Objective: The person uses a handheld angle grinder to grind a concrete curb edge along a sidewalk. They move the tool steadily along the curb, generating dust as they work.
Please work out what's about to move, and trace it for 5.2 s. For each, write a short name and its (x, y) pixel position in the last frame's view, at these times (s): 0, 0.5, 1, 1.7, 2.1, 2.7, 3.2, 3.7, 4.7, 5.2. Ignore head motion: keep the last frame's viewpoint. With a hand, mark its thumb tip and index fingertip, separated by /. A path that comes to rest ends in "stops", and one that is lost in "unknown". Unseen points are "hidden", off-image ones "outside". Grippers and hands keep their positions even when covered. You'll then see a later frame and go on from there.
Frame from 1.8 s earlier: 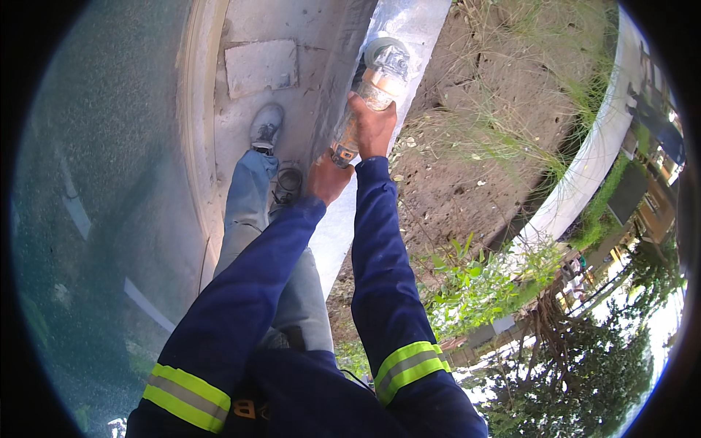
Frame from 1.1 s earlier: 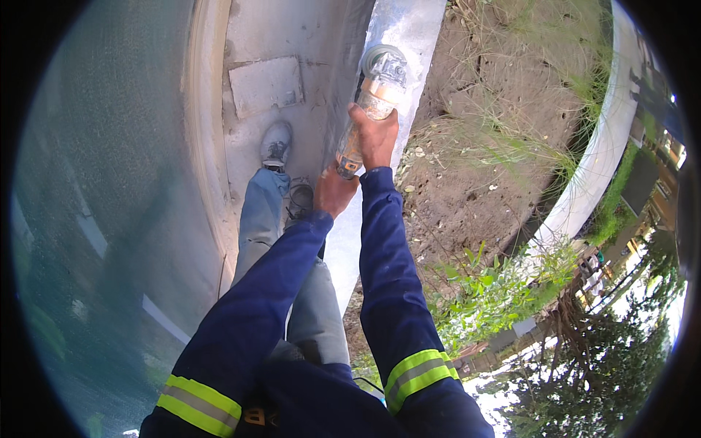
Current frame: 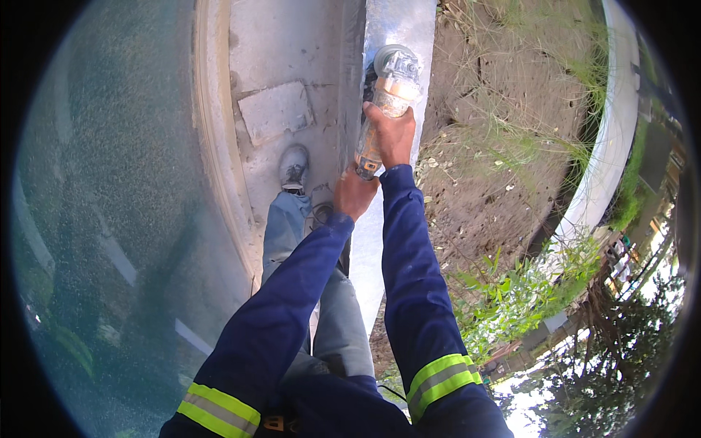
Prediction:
dusty orange angle grinder: (391, 99) (395, 90) (388, 82) (378, 117) (404, 115) (385, 120) (380, 143) (394, 140) (383, 127) (397, 128)
left hand: (370, 176)/(361, 170) (373, 170)/(363, 161) (370, 162)/(359, 156) (365, 190)/(356, 179) (378, 189)/(368, 183) (385, 201)/(358, 185) (303, 299)/(261, 267) (295, 280)/(262, 261) (300, 281)/(266, 261) (303, 283)/(269, 264)
right hand: (368, 105)/(390, 106) (370, 93)/(392, 95) (363, 87)/(387, 88) (353, 126)/(379, 122) (380, 120)/(402, 117) (363, 134)/(394, 127) (361, 158)/(392, 148) (373, 152)/(401, 144) (369, 146)/(397, 132) (380, 144)/(407, 129)

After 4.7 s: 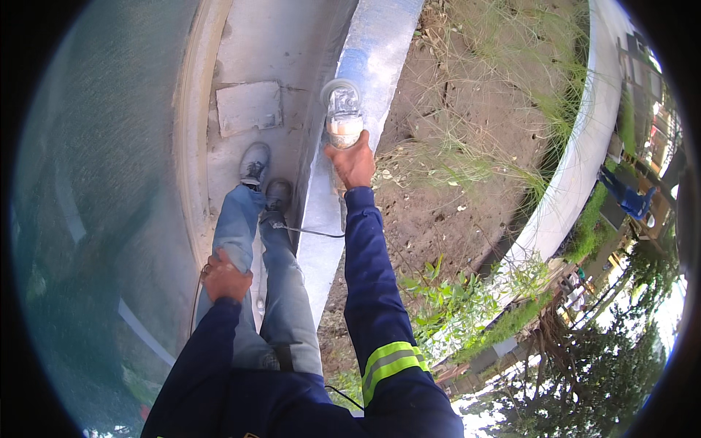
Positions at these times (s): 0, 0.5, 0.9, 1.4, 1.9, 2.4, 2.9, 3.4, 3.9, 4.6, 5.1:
dusty orange angle grinder: (344, 132) (357, 135) (373, 102) (363, 103) (372, 102) (366, 97) (363, 111) (341, 168) (346, 153) (358, 118) (337, 173)
right hand: (328, 148)/(356, 140) (339, 148)/(366, 138) (353, 114)/(379, 109) (342, 119)/(372, 111) (353, 116)/(378, 106) (346, 113)/(373, 104) (345, 127)/(372, 117) (324, 183)/(352, 170) (329, 167)/(357, 157) (339, 132)/(368, 123) (321, 187)/(348, 176)

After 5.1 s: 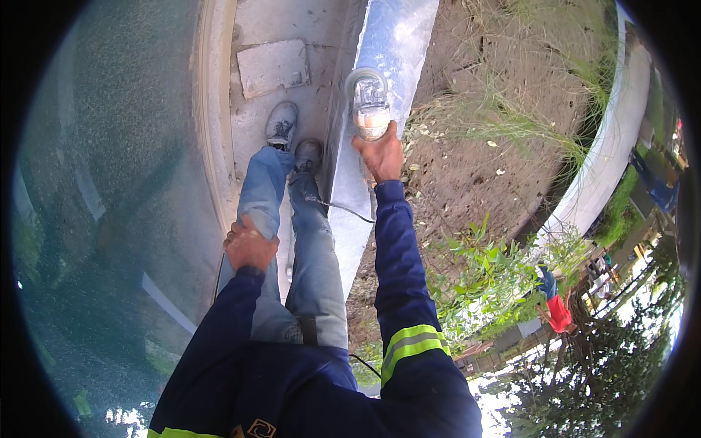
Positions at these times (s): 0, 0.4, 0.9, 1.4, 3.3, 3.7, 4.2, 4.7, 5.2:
dusty orange angle grinder: (371, 125) (388, 73) (398, 43) (367, 129) (384, 89) (358, 70) (387, 76) (399, 56) (370, 53)
left hand: (272, 239)/(241, 216) (274, 238)/(243, 218) (274, 239)/(242, 217) (273, 239)/(241, 216) (354, 156)/(333, 134) (342, 140)/(334, 135) (361, 142)/(349, 136) (368, 124)/(352, 125) (339, 121)/(331, 125)
right hand: (354, 139)/(383, 129) (368, 88)/(400, 81) (376, 55)/(408, 50) (352, 143)/(379, 132) (366, 87)/(392, 98) (343, 76)/(373, 81) (366, 74)/(393, 86) (376, 55)/(404, 68) (348, 56)/(377, 69)

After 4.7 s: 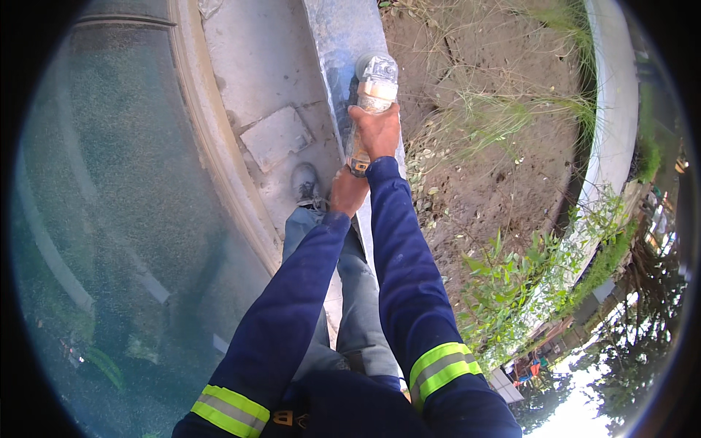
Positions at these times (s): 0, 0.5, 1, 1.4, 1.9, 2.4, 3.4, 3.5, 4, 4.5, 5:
dusty orange angle grinder: (375, 99) (348, 108) (360, 109) (368, 97) (365, 97) (357, 114) (355, 114) (353, 110) (372, 114) (365, 137) (373, 132)
left hand: (372, 172)/(360, 176) (345, 180)/(341, 184) (351, 179)/(343, 189) (346, 175)/(345, 183) (351, 174)/(347, 185) (351, 188)/(349, 199) (351, 187)/(351, 195) (348, 184)/(348, 192) (364, 185)/(353, 196) (359, 204)/(353, 211) (358, 202)/(357, 209)
right hand: (352, 111)/(383, 108) (327, 122)/(360, 119) (338, 120)/(369, 121) (344, 109)/(374, 112) (343, 112)/(373, 114) (338, 129)/(369, 127) (336, 130)/(366, 126) (334, 124)/(365, 122) (352, 125)/(381, 126) (345, 148)/(375, 146) (351, 142)/(380, 143)

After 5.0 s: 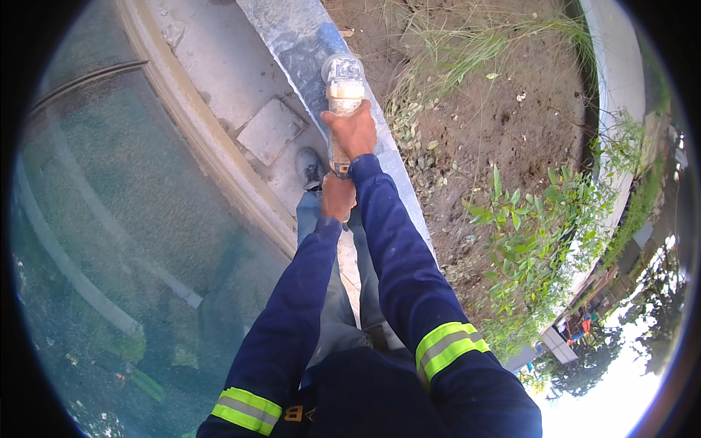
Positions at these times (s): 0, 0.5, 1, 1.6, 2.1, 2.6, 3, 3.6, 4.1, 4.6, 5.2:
dusty orange angle grinder: (345, 100) (341, 83) (323, 98) (316, 105) (359, 99) (337, 97) (334, 117) (349, 122) (363, 106) (345, 108) (353, 102)
left hand: (349, 172)/(351, 179) (349, 158)/(349, 168) (345, 169)/(347, 173) (344, 169)/(344, 173) (367, 169)/(362, 176) (348, 170)/(348, 177) (350, 182)/(353, 188) (363, 187)/(361, 195) (368, 180)/(364, 188) (357, 181)/(358, 187) (368, 174)/(364, 184)
right hand: (322, 115)/(357, 108) (321, 102)/(355, 93) (308, 119)/(341, 106) (303, 125)/(335, 110) (336, 112)/(369, 104) (319, 116)/(353, 107) (317, 134)/(349, 124) (331, 137)/(363, 127) (342, 124)/(374, 117) (328, 129)/(360, 117) (335, 122)/(367, 111)

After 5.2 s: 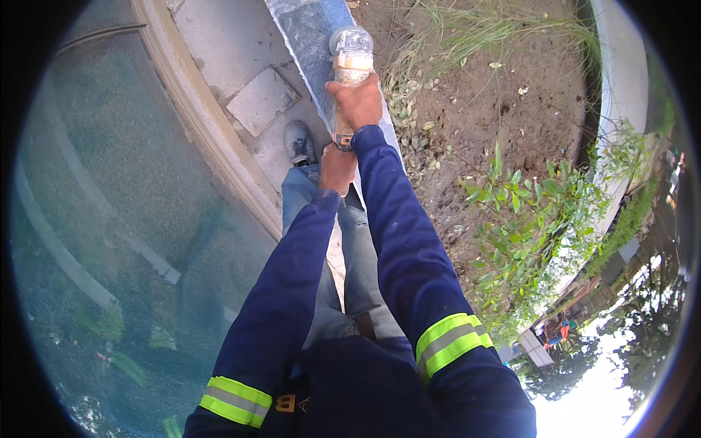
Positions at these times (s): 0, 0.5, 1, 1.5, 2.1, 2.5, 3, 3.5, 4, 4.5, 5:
dusty orange angle grinder: (350, 71) (337, 100) (344, 102) (367, 98) (369, 92) (336, 101) (353, 113) (367, 110) (364, 97) (342, 103) (371, 96)
left hand: (359, 147)/(354, 157) (348, 170)/(347, 175) (360, 170)/(358, 177) (374, 168)/(366, 179) (371, 165)/(364, 176) (355, 170)/(352, 175) (364, 181)/(361, 185) (369, 178)/(363, 186) (369, 170)/(362, 181) (356, 173)/(354, 182) (374, 171)/(366, 180)
right hand: (330, 88)/(364, 82) (319, 116)/(353, 108) (329, 119)/(361, 108) (344, 114)/(376, 105) (344, 107)/(378, 101) (319, 120)/(353, 106) (332, 128)/(365, 118) (343, 125)/(376, 117) (343, 114)/(374, 107) (325, 122)/(357, 111) (351, 112)/(382, 105)

